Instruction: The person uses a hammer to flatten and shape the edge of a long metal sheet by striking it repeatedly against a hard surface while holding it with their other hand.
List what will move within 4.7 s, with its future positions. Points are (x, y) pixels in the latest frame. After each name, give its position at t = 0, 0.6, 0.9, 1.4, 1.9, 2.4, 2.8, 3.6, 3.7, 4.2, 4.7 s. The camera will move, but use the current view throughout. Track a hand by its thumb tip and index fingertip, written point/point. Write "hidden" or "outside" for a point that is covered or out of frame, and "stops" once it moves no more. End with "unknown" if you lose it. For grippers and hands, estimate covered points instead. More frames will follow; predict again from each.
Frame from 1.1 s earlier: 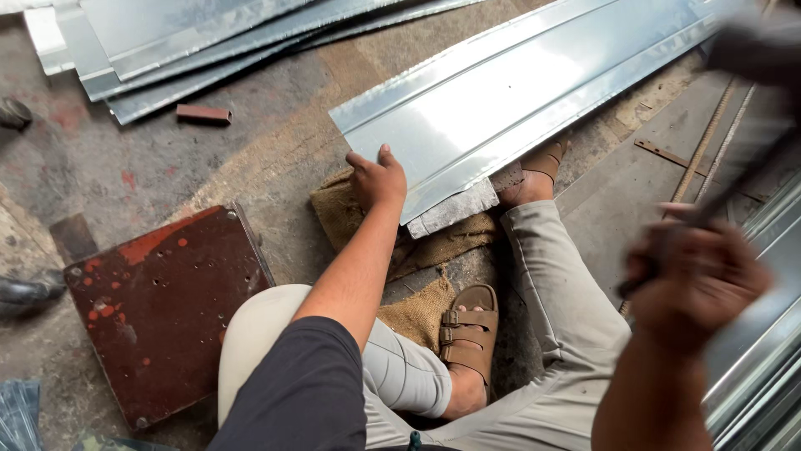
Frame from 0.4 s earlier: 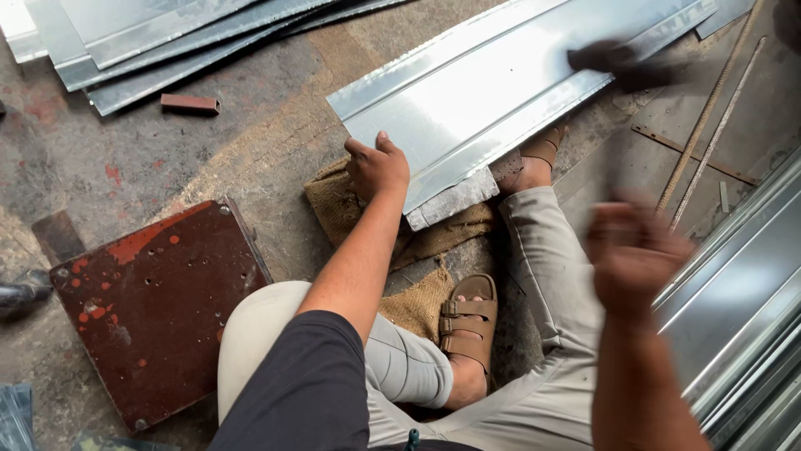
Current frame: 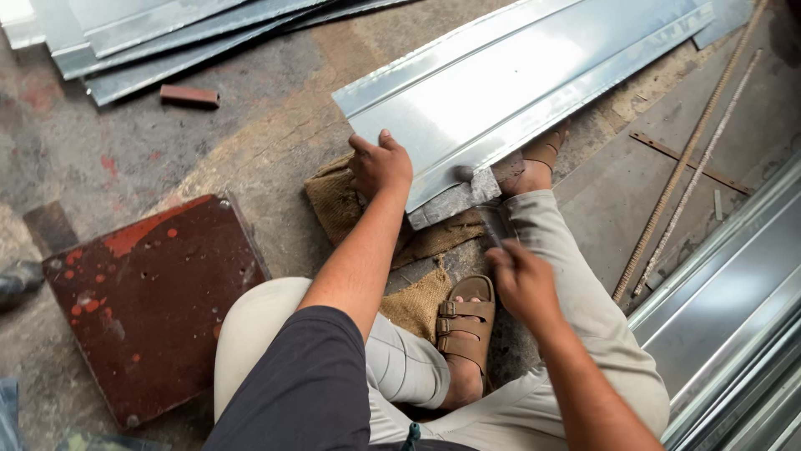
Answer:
dark metal hammer: (488, 215) (473, 226) (735, 273) (587, 187) (465, 230) (459, 234) (449, 241) (549, 204) (687, 269) (571, 208) (532, 187)
right hand: (509, 246)/(508, 242) (491, 261)/(495, 255) (717, 288)/(683, 267) (553, 262)/(539, 256) (479, 277)/(483, 269) (474, 275)/(476, 268) (469, 273)/(475, 265) (531, 263)/(528, 249) (555, 286)/(549, 265) (550, 271)/(547, 254) (531, 244)/(524, 244)

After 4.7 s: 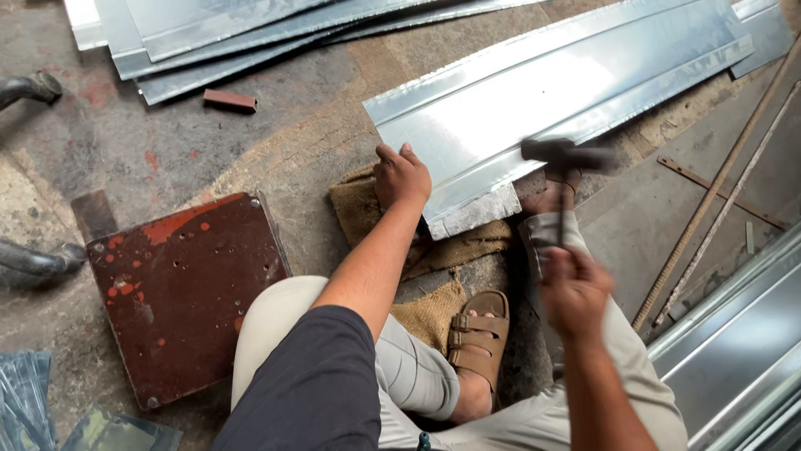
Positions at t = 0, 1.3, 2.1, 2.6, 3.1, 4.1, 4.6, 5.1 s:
dark metal hammer: (562, 200) (549, 198) (621, 283) (664, 247) (604, 209) (544, 179) (513, 197) (503, 206)
long ribbed galvanized metal sheet: (553, 90) (556, 93) (546, 95) (527, 103) (521, 102) (523, 102) (524, 103) (533, 97)
left hand: (408, 147)/(393, 156) (403, 147)/(384, 154) (397, 146)/(380, 155) (392, 149)/(372, 155) (386, 149)/(366, 156) (382, 147)/(360, 151) stops
right hand: (557, 257)/(549, 257) (543, 226)/(544, 218) (584, 277)/(576, 244) (613, 251)/(611, 223) (580, 236)/(571, 218) (537, 202)/(531, 199) (512, 221)/(509, 217) (502, 222)/(509, 219)

